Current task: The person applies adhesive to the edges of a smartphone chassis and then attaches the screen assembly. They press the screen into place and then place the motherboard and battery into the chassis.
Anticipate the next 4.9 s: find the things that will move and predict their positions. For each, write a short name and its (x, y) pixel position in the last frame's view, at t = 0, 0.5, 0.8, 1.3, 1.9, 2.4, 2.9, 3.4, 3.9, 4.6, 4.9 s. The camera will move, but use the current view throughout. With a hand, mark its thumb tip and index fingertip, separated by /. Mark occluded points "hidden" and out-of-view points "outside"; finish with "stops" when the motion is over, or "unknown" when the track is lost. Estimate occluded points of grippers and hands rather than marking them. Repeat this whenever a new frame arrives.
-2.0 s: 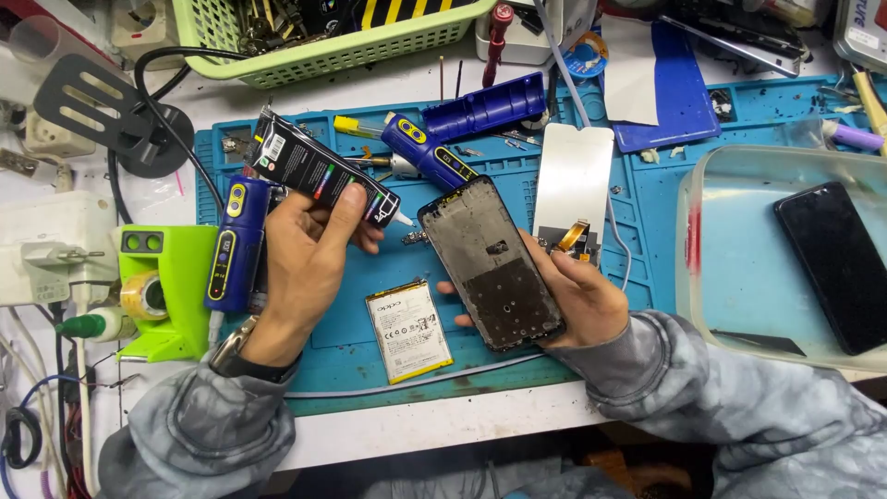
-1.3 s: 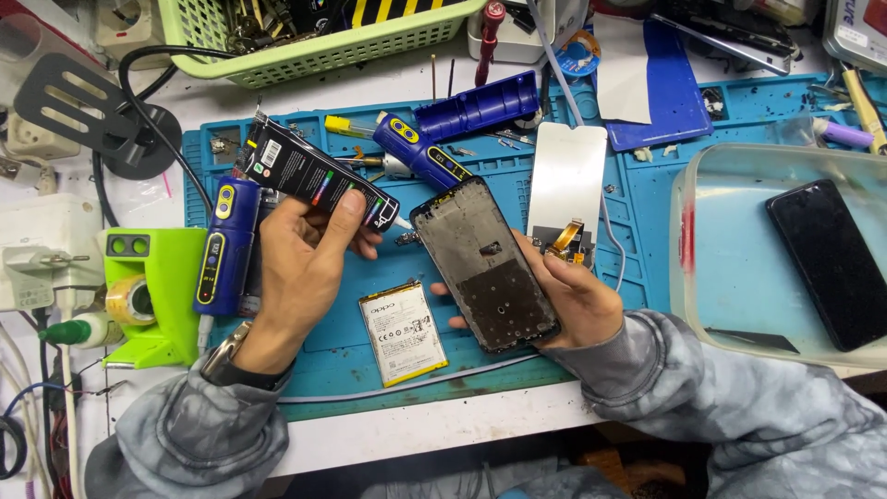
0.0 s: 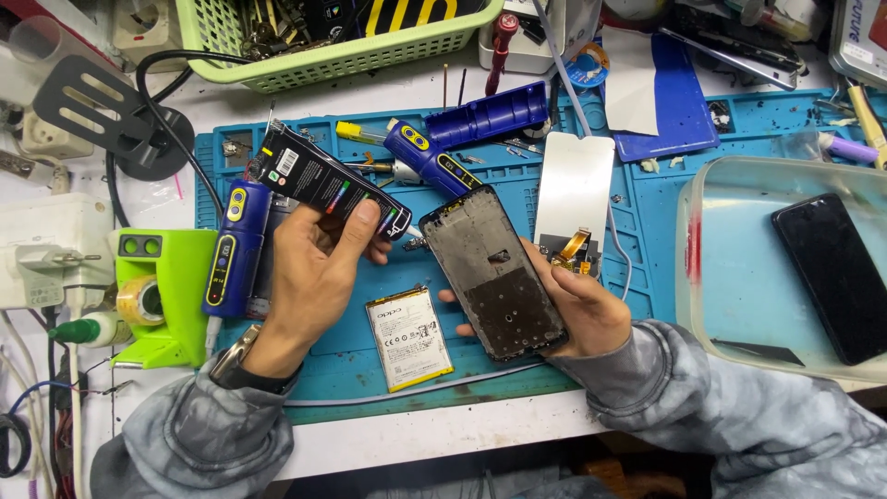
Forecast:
black adhesive tube: (327, 182) (328, 181) (323, 180) (321, 180) (314, 183) (319, 184) (325, 186) (340, 193) (341, 194) stops
left hand: (370, 206)/(379, 220) (370, 203)/(377, 219) (364, 202)/(373, 217) (364, 202)/(373, 216) (358, 200)/(369, 213) (365, 204)/(374, 219) (361, 206)/(371, 221) (378, 215)/(381, 228) (383, 215)/(385, 226) (385, 220)/(389, 232) (388, 221)/(392, 237)

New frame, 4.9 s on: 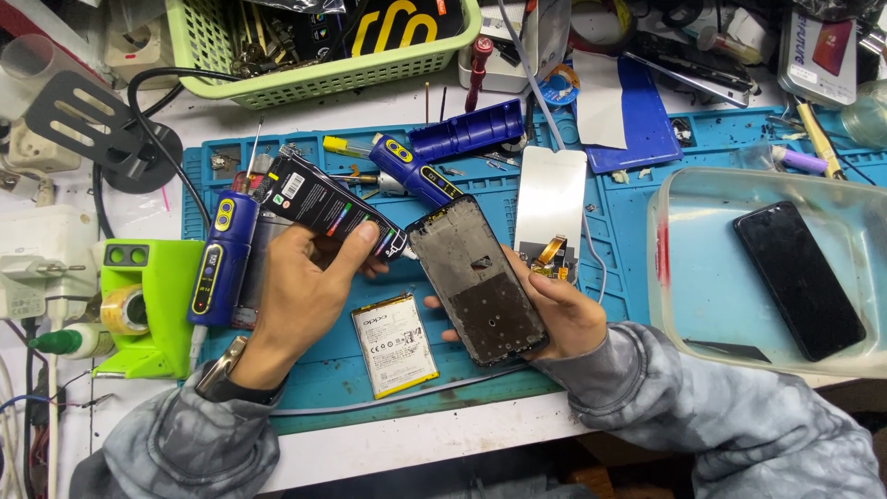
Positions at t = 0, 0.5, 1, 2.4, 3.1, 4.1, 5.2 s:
black adhesive tube: (331, 207) (328, 206) (326, 205) (318, 204) (321, 206) (346, 230) (338, 229)
left hand: (373, 226)/(377, 242) (368, 225)/(374, 240) (367, 222)/(373, 240) (360, 220)/(370, 238) (363, 223)/(371, 239) (382, 248)/(385, 256) (377, 250)/(382, 256)

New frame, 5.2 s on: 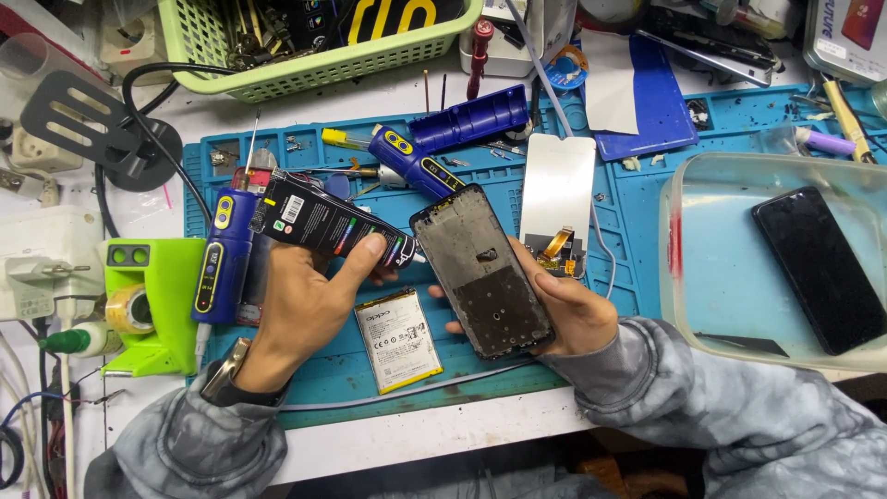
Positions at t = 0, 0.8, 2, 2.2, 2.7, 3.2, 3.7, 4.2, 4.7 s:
black adhesive tube: (335, 226) (335, 225) (355, 239) (355, 241) (357, 242) (351, 238) (347, 236) (350, 238) (366, 251)
left hand: (376, 247)/(381, 252) (374, 241)/(381, 251) (393, 258)/(391, 260) (393, 258)/(391, 260) (398, 262)/(394, 263) (383, 253)/(388, 263) (379, 248)/(381, 259) (384, 252)/(389, 263) (402, 267)/(405, 265)

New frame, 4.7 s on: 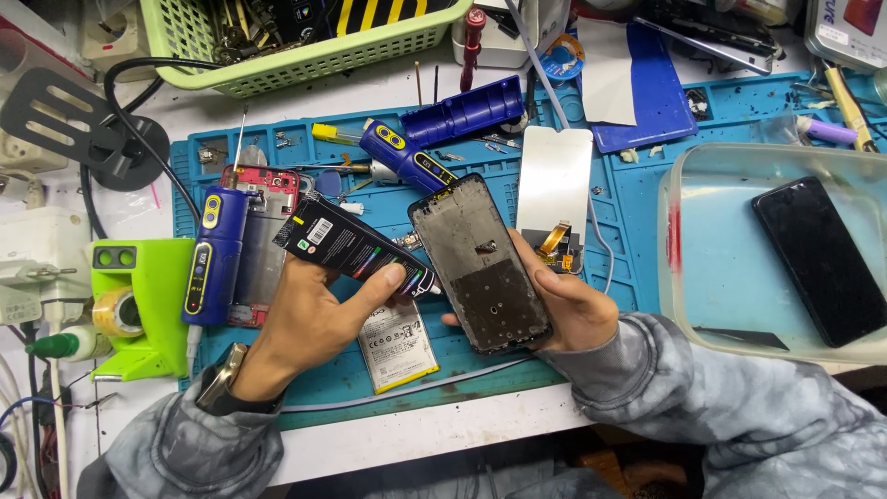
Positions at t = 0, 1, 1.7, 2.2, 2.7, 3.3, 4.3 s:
black adhesive tube: (358, 249) (365, 254) (366, 258) (353, 253) (351, 251) (364, 260) (382, 277)
left hand: (394, 265)/(398, 262) (403, 277)/(406, 271) (402, 279)/(406, 267) (393, 268)/(396, 262) (391, 268)/(392, 260) (401, 282)/(403, 268) (425, 302)/(439, 277)

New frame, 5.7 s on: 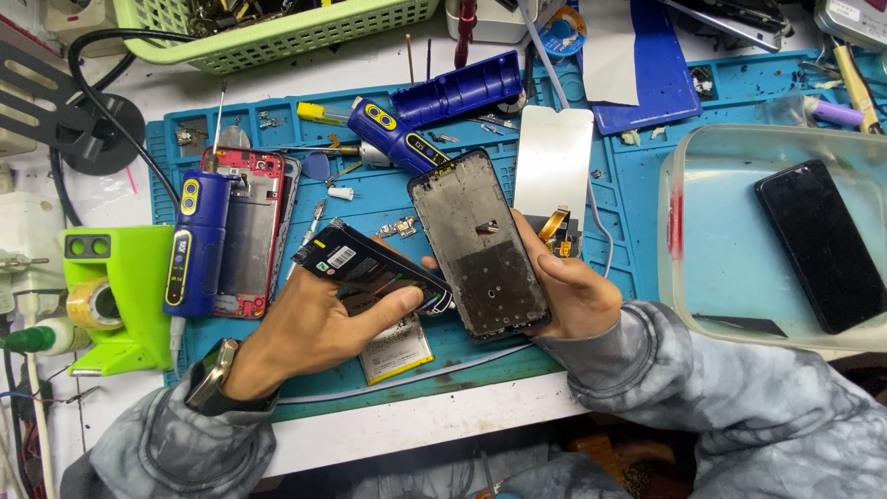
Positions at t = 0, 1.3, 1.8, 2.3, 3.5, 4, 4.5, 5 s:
black adhesive tube: (373, 269) (363, 258) (359, 255) (368, 260) (354, 250) (326, 234) (380, 292) (386, 294)
gray and black smartphone chassis: (480, 245) (480, 245) (480, 246) (479, 245) (479, 245) (484, 239) (497, 224) (495, 224)
left hand: (416, 298)/(427, 272) (405, 279)/(405, 264) (399, 278)/(391, 268) (411, 284)/(425, 264) (396, 268)/(389, 262) (376, 251)/(370, 240) (425, 314)/(426, 304) (429, 317)/(431, 308)
right hand: (545, 261)/(470, 200) (542, 261)/(474, 197) (541, 260)/(476, 198) (544, 263)/(473, 197) (540, 261)/(477, 197) (547, 260)/(480, 193) (559, 253)/(499, 174) (558, 254)/(498, 175)

